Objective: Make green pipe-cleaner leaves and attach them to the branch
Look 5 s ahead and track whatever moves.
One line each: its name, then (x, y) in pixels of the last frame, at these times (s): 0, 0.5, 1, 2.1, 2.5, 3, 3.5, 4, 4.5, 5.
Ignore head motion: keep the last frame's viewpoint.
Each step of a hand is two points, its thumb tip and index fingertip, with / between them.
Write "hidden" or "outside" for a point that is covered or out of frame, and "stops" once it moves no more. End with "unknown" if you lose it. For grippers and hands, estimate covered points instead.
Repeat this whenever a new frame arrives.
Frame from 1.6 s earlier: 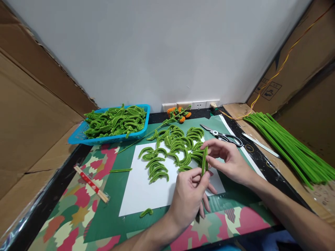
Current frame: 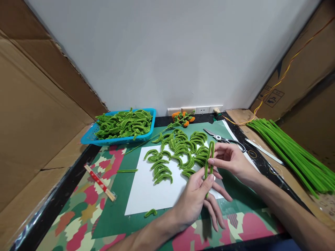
folded green pipe cleaner: (208, 173) (214, 169) (217, 168) (218, 169) (215, 168) (207, 174) (209, 177) (213, 179) (211, 178) (210, 176)
left hand: (213, 171)/(219, 179) (215, 172)/(223, 185) (213, 175)/(214, 195) (215, 177)/(224, 196) (214, 174)/(223, 182) (209, 167)/(219, 179) (210, 169)/(220, 186) (211, 171)/(218, 193) (210, 171)/(220, 188) (210, 169)/(220, 185)
right hand: (208, 163)/(210, 159) (219, 143)/(212, 142) (221, 151)/(213, 142) (220, 144)/(215, 136) (222, 143)/(212, 135) (219, 149)/(207, 145) (214, 166)/(208, 156) (214, 155)/(208, 153) (213, 158)/(205, 151) (214, 153)/(207, 148)

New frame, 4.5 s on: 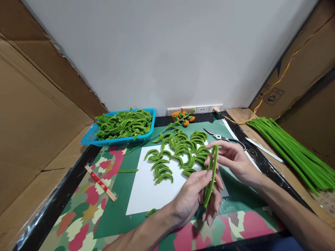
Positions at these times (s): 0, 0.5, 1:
folded green pipe cleaner: (212, 176) (211, 175) (206, 166)
left hand: (211, 170)/(221, 187) (211, 168)/(221, 184) (197, 158)/(208, 160)
right hand: (214, 157)/(206, 150) (214, 152)/(207, 147) (214, 154)/(213, 149)

